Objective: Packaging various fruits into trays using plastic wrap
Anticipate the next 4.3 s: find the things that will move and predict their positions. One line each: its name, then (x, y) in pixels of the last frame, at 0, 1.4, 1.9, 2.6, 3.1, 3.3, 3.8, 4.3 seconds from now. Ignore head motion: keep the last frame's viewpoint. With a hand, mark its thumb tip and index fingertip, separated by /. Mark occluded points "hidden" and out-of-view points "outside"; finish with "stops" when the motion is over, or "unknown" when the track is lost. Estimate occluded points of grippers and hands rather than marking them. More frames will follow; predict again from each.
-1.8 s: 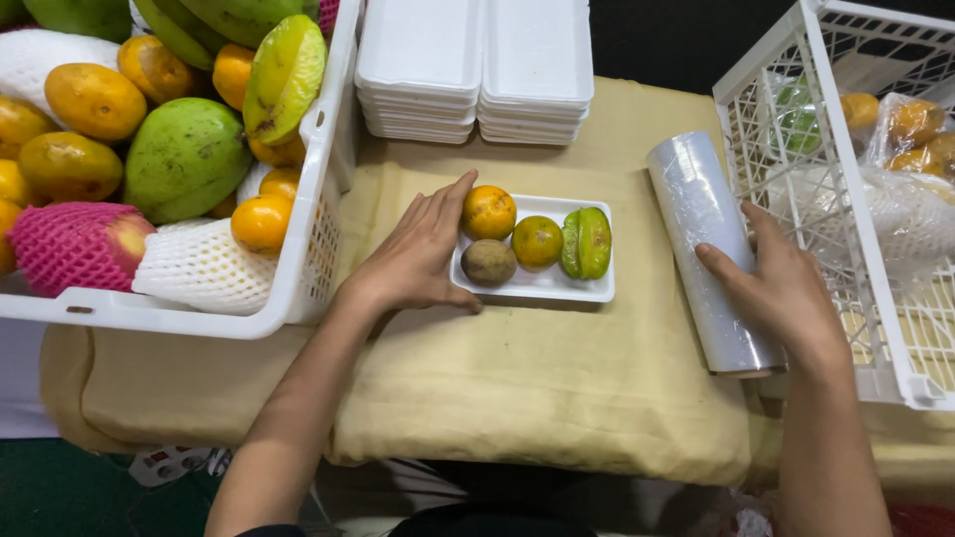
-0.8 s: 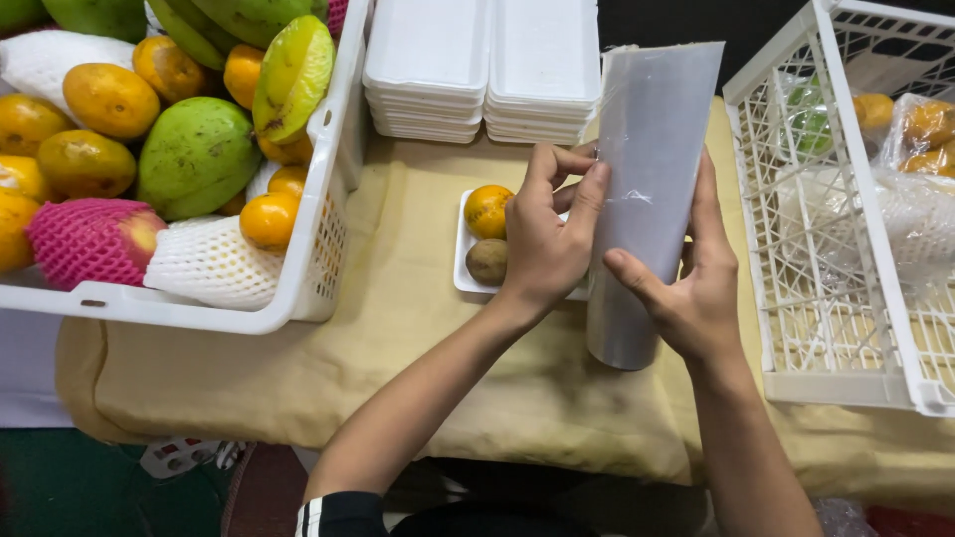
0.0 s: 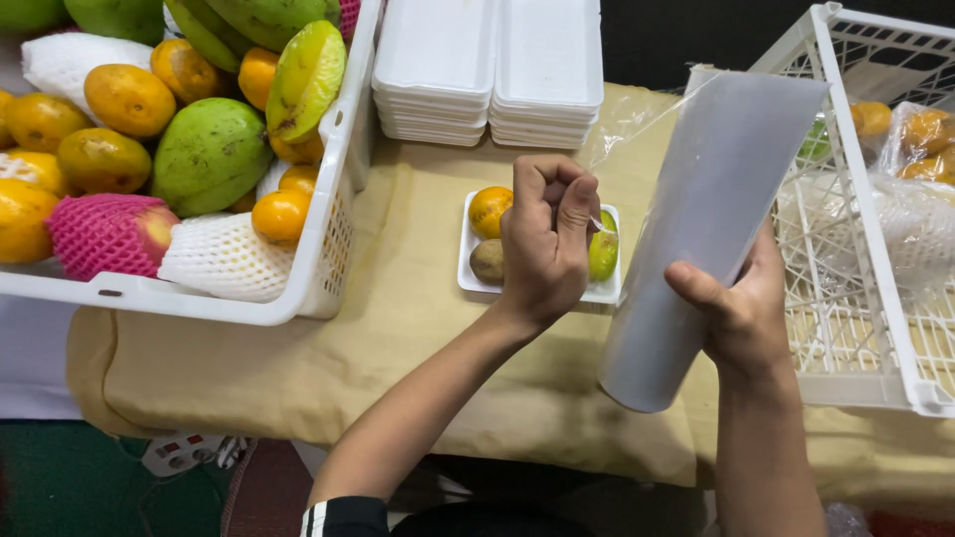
roll of clear plastic wrap: (701, 242) (691, 235) (687, 237) (679, 264) (686, 273) (690, 276) (735, 268) (764, 260)
left hand: (586, 182)/(578, 187) (603, 198)/(598, 216) (581, 207)/(560, 211) (504, 176)/(475, 174) (478, 188)/(478, 156) (491, 214)/(444, 139) (493, 226)/(491, 162) (500, 278)/(488, 151)
right hand: (676, 269)/(708, 193) (681, 227)/(708, 162) (669, 246)/(697, 163) (692, 291)/(642, 229) (696, 282)/(653, 238) (701, 281)/(659, 238) (739, 279)/(704, 229) (766, 284)/(725, 221)

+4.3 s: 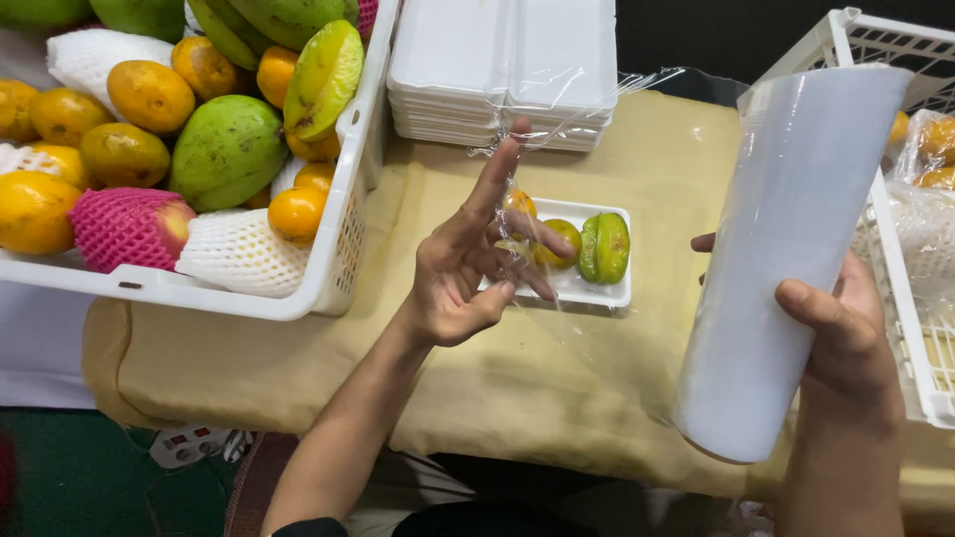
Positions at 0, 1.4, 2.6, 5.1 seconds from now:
roll of clear plastic wrap: (780, 264) (818, 242) (785, 257) (870, 244)
left hand: (516, 277)/(507, 150) (504, 293)/(533, 246) (553, 311)/(558, 279) (556, 151)/(554, 162)
right hand: (783, 288)/(741, 224) (797, 287)/(807, 182) (770, 289)/(775, 198) (878, 257)/(849, 233)

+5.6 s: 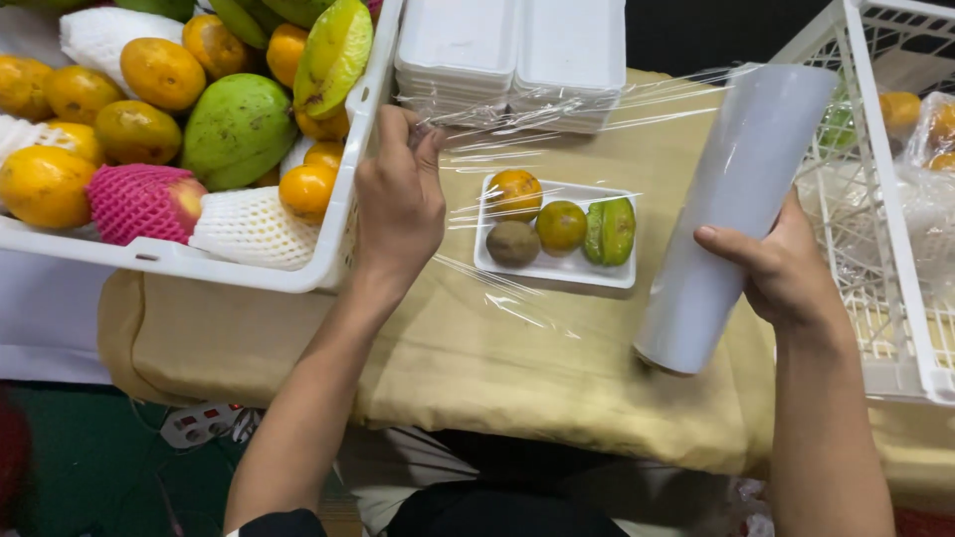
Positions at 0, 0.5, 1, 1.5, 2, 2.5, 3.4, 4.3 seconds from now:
white foam tray of mixed fruit: (555, 231) (555, 231) (555, 231) (555, 231) (555, 231) (555, 231) (560, 228) (580, 222)
roll of clear plastic wrap: (731, 218) (737, 236) (735, 236) (728, 244) (739, 252) (750, 250) stops
left hand: (433, 139)/(423, 141) (427, 160)/(412, 161) (406, 177)/(415, 156) (413, 181)/(412, 160) (419, 192)/(420, 176) (420, 191)/(420, 174) (547, 217)/(491, 175) (510, 207)/(487, 171)
right hand: (702, 229)/(731, 170) (725, 226)/(741, 168) (724, 199)/(746, 141) (720, 190)/(759, 154) (722, 206)/(763, 156) (752, 211)/(757, 171) (634, 237)/(658, 194) (658, 242)/(680, 200)

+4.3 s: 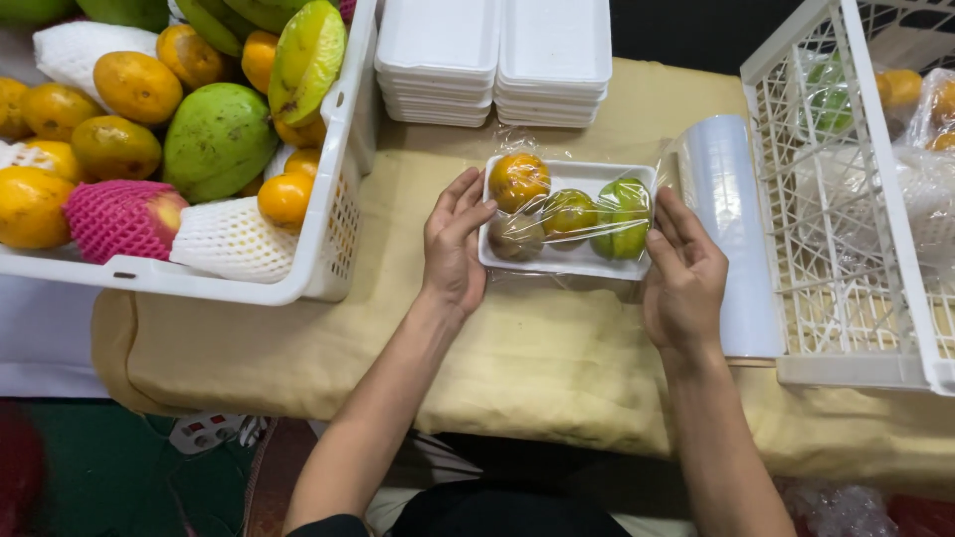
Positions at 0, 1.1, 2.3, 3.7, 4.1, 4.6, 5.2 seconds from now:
white foam tray of mixed fruit: (569, 218) (559, 205) (512, 183) (614, 194) (602, 195) (603, 197) (589, 198)
roll of clear plastic wrap: (733, 239) (733, 239) (680, 218) (527, 256) stops
left hand: (495, 206)/(472, 170) (511, 192)/(514, 183) (417, 179)/(437, 178) (481, 175)/(566, 179) (454, 187)/(522, 178) (445, 197)/(432, 179) (538, 204)/(514, 184)
right hand: (649, 236)/(670, 192) (760, 222)/(783, 178) (698, 214)/(712, 167) (695, 173)/(698, 95) (699, 173)/(676, 109) (712, 170)/(674, 140) (698, 169)/(650, 149)

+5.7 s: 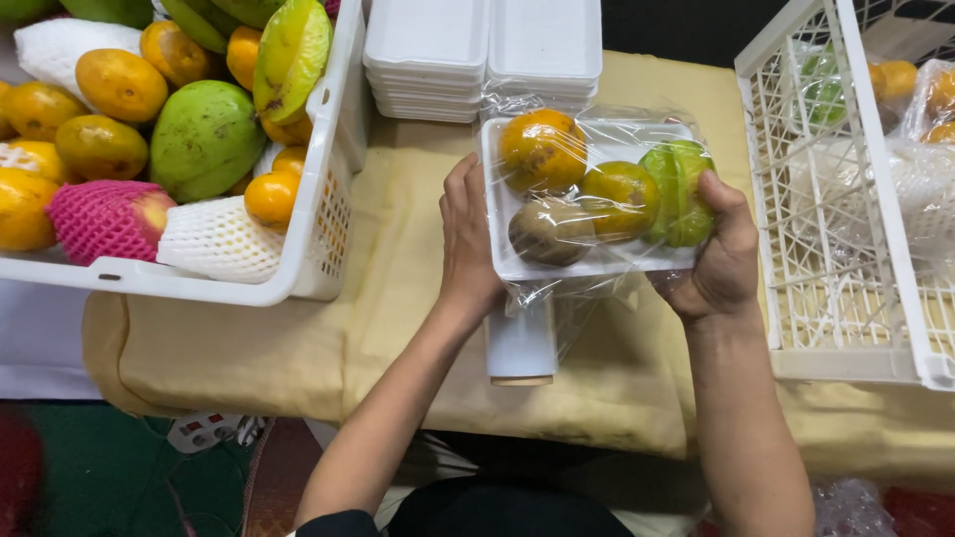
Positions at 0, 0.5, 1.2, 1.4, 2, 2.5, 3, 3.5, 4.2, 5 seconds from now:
white foam tray of mixed fruit: (595, 198) (644, 196) (670, 227) (628, 222) (523, 217) (511, 227) stops
roll of clear plastic wrap: (521, 255) (500, 248) (470, 204) (477, 182) (502, 182) (510, 178) (507, 189) (599, 185) (625, 211) (652, 231)
left hand: (538, 217)/(496, 164) (508, 216)/(461, 167) (440, 164)/(430, 114) (436, 131)/(437, 78) (495, 142)/(444, 91) (507, 147)/(462, 91) (459, 191)/(473, 133) (480, 202)/(475, 145) (573, 236)/(557, 164) (576, 261)/(575, 190)
right hand: (708, 173)/(662, 146) (750, 181)/(716, 156) (745, 211)/(739, 175) (692, 206)/(706, 150) (556, 205)/(572, 164) (524, 172)/(518, 131) (479, 193)/(508, 170) (580, 166)/(600, 144) (612, 177)/(631, 149) (652, 189)/(675, 138)

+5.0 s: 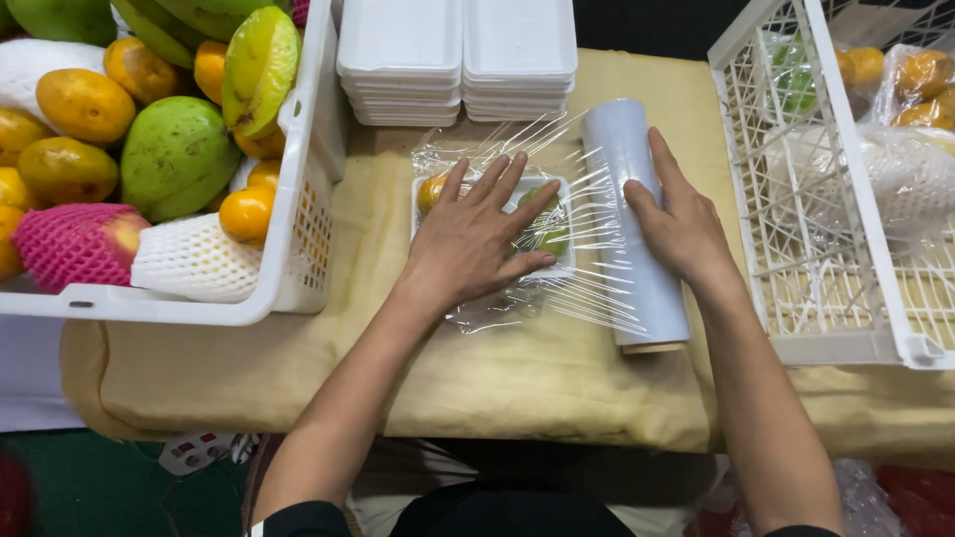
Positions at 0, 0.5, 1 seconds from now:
roll of clear plastic wrap: (634, 225) (663, 226) (669, 231)
left hand: (562, 258)/(558, 188) (553, 262)/(556, 186) (498, 226)/(430, 155)
right hand: (633, 183)/(654, 131) (651, 180)/(657, 140) (656, 189)/(664, 144)

